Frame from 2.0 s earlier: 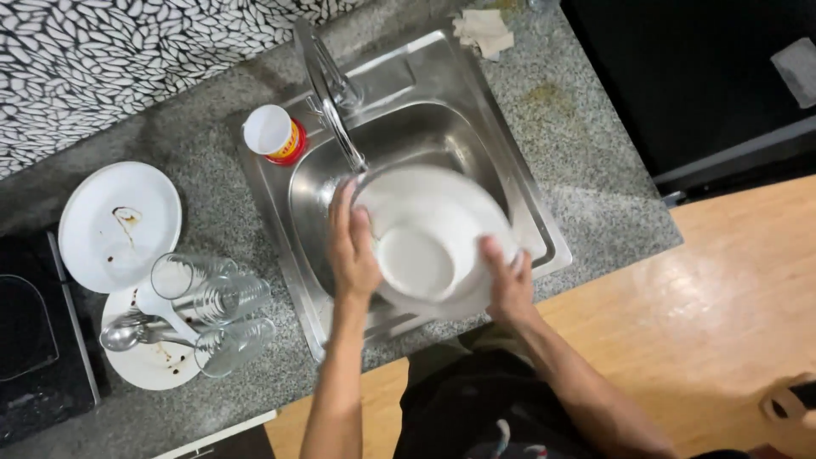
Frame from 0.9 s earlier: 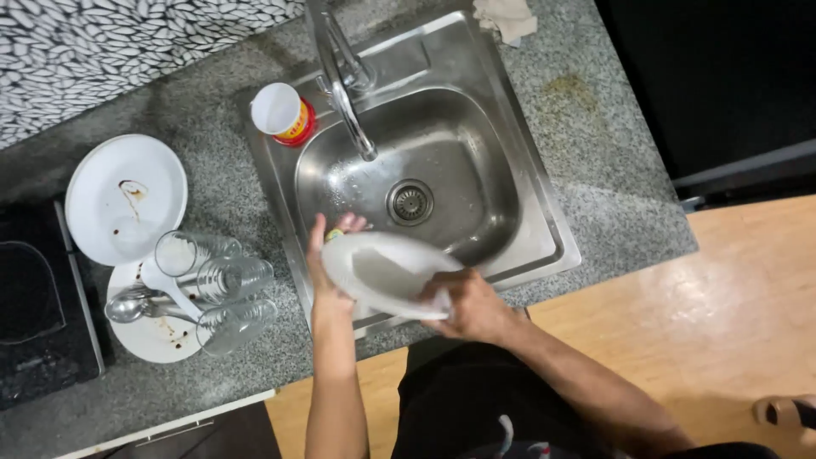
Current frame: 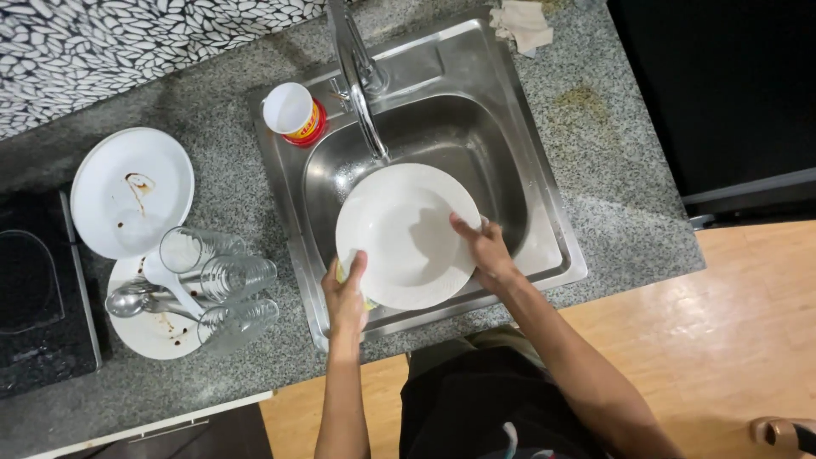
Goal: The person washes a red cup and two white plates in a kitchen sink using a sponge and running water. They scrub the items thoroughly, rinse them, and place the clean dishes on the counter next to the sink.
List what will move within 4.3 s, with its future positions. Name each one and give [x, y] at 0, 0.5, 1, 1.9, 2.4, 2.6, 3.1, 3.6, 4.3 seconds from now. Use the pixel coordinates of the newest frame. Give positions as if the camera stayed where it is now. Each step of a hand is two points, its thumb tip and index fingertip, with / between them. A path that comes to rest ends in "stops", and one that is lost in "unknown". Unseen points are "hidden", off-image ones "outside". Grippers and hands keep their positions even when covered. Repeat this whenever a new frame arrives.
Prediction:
white deep plate with wide rim: [408, 236] [425, 232] [421, 241] [413, 246] [416, 259] [416, 254] [415, 255] [409, 255] [408, 254]
yellow-green sponge: [357, 291] [412, 249] [449, 249] [428, 240] [400, 247] [407, 269] [371, 245] [428, 212] [438, 202]
left hand: [368, 250]/[356, 244] [419, 248]/[406, 243] [458, 261]/[457, 254] [440, 243]/[429, 237] [407, 272]/[414, 270] [415, 284]/[420, 268] [385, 255]/[382, 246] [429, 237]/[431, 217] [439, 222]/[439, 220]
right hand: [448, 216]/[448, 226] [471, 199]/[479, 215] [462, 214]/[459, 238] [454, 220]/[456, 254] [437, 235]/[451, 256] [441, 239]/[452, 251] [437, 239]/[446, 248] [449, 234]/[453, 257] [432, 246]/[445, 247]

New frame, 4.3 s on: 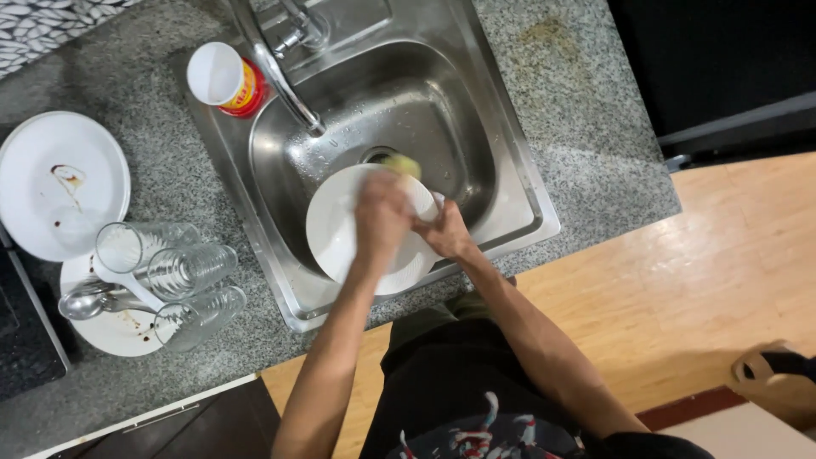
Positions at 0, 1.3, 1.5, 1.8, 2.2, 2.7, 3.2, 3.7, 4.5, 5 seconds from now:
yellow-green sponge: [400, 168] [400, 275] [425, 245] [422, 202] [334, 181] [338, 271] [429, 244] [361, 186] [355, 234] [377, 248]
left hand: [405, 190]/[403, 187] [398, 288]/[408, 274] [426, 260]/[435, 254] [428, 220]/[434, 212] [343, 194]/[343, 181] [344, 288]/[350, 272] [436, 260]/[440, 253] [371, 199]/[371, 188] [365, 243]/[364, 240] [391, 254]/[384, 253]
right hand: [398, 217]/[413, 216] [402, 211]/[412, 214] [409, 196]/[406, 201] [430, 188]/[402, 212] [396, 225]/[408, 215] [401, 222]/[411, 215] [411, 200]/[403, 207] [394, 225]/[407, 221] [400, 215]/[408, 219] [402, 217]/[413, 228]

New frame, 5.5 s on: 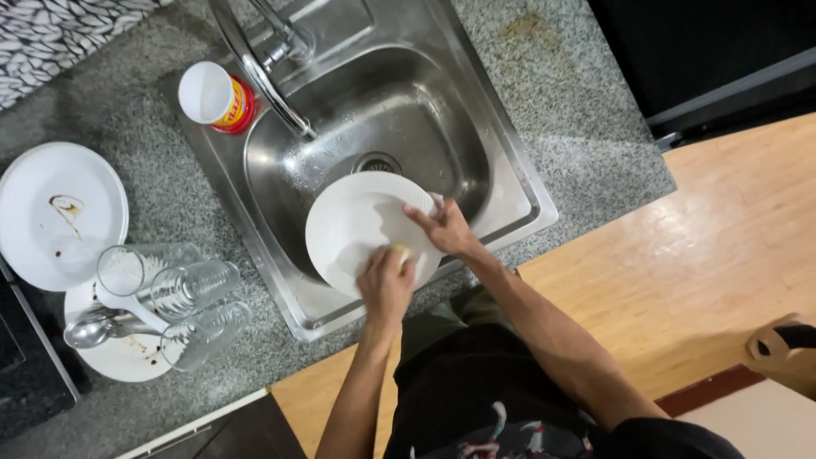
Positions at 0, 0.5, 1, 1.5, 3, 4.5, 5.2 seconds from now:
white deep plate with wide rim: [374, 236] [376, 241] [377, 237] [376, 240] [385, 257] [518, 53] [524, 37]
yellow-green sponge: [399, 254] [385, 265] [371, 252] [383, 258] hidden [425, 74] [437, 54]
left hand: [411, 257]/[405, 261] [398, 270]/[396, 273] [382, 266]/[383, 255] [382, 301]/[389, 258] [332, 258]/[346, 242] [459, 72]/[446, 70] [457, 54]/[444, 46]
right hand: [398, 205]/[410, 227] [400, 208]/[412, 232] [397, 215]/[414, 227] [407, 214]/[408, 204] [389, 222]/[416, 215] [583, 62]/[575, 66] [581, 48]/[582, 58]

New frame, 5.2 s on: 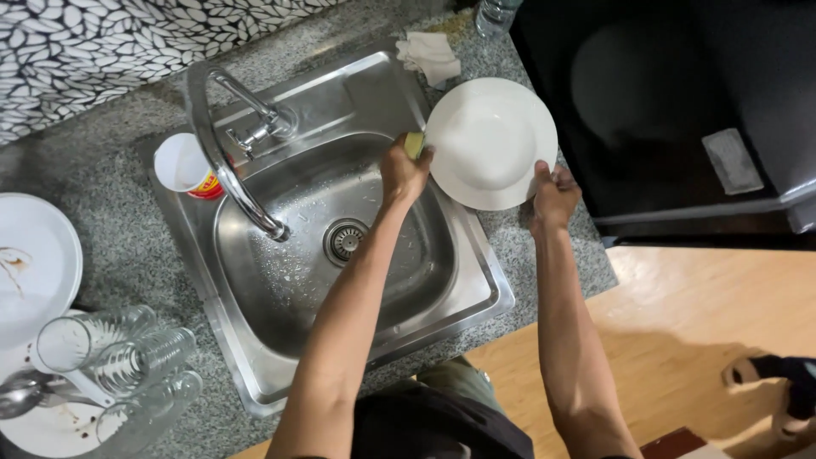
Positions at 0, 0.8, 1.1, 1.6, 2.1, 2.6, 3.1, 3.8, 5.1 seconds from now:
large flat white plate: [15, 270] [15, 270] [15, 270] [15, 270] [15, 270] [15, 270] outside outside [129, 399]
yellow-green sponge: [413, 144] [267, 454] [290, 417] [425, 364] [84, 447] [26, 365] outside outside outside
left hand: [432, 147]/[420, 138] [285, 446]/[277, 412] [307, 414]/[300, 384] [444, 383]/[456, 364] [112, 443]/[106, 424] [12, 345]/[35, 356] outside/[18, 358] outside outside/[103, 451]
right hand: [540, 156]/[541, 162] [284, 304]/[309, 301] [338, 322]/[369, 323] [474, 363]/[484, 385] [317, 351]/[335, 358] [251, 396]/[262, 400] [282, 397]/[292, 403] [259, 408]/[271, 410] [293, 376]/[291, 360]

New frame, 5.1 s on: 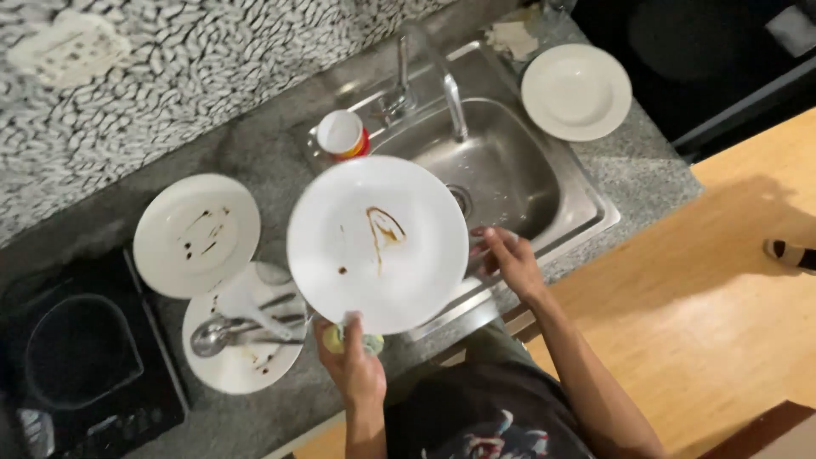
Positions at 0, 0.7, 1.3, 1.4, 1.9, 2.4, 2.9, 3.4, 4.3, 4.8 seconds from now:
large flat white plate: [377, 245] [486, 189] [496, 174] [498, 170] [496, 162] [498, 159] [492, 163] [498, 152] [516, 152] [489, 174]
yellow-green sponge: [347, 340] [415, 258] [384, 130] [383, 128] [380, 121] [376, 123] [380, 124] [388, 128] [426, 249] [489, 233]
chrome faucet handle: [385, 110] [385, 110] [392, 106] [391, 108] [389, 108] [387, 109] [390, 108] [394, 105] [404, 100] [404, 100]
left hand: [353, 315]/[342, 309] [427, 241]/[416, 238] [388, 121]/[385, 114] [393, 112]/[384, 115] [388, 116]/[382, 107] [385, 115]/[381, 110] [384, 119]/[385, 106] [388, 124]/[389, 107] [435, 238]/[403, 234] [506, 231]/[471, 205]
right hand: [488, 231]/[471, 236] [533, 179]/[536, 176] [534, 171]/[530, 169] [535, 168]/[531, 168] [534, 161]/[527, 162] [535, 157]/[528, 159] [527, 155]/[522, 159] [530, 141]/[525, 148] [546, 152]/[556, 191] [544, 158]/[535, 167]

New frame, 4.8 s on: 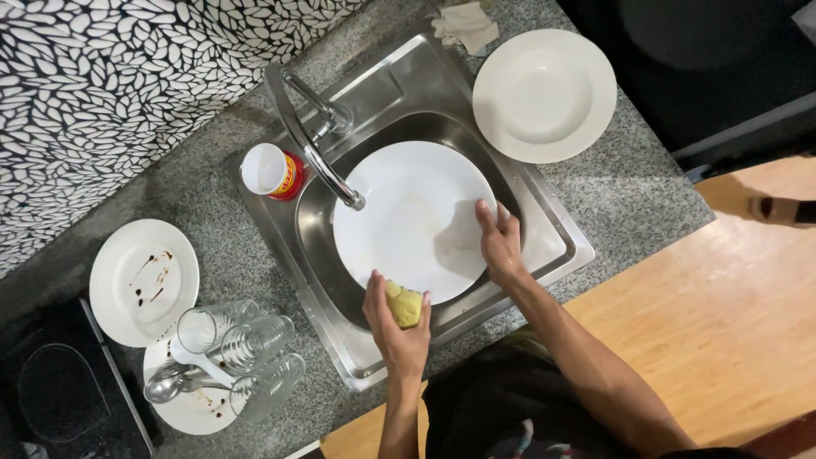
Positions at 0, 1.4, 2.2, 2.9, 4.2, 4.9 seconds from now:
large flat white plate: [416, 223] [403, 241] [420, 239] [413, 257] [420, 244] [443, 222]
yellow-green sponge: [404, 305] [439, 249] hidden hidden [379, 183] hidden
left hand: [429, 296]/[379, 276] [446, 244]/[447, 245] [383, 148]/[385, 173] [437, 159]/[433, 183] [384, 170]/[379, 180] [415, 223]/[393, 187]
right hand: [481, 201]/[484, 200] [461, 213]/[448, 227] [435, 228]/[440, 262] [456, 257]/[452, 259] [467, 233]/[453, 245] [480, 257]/[483, 221]

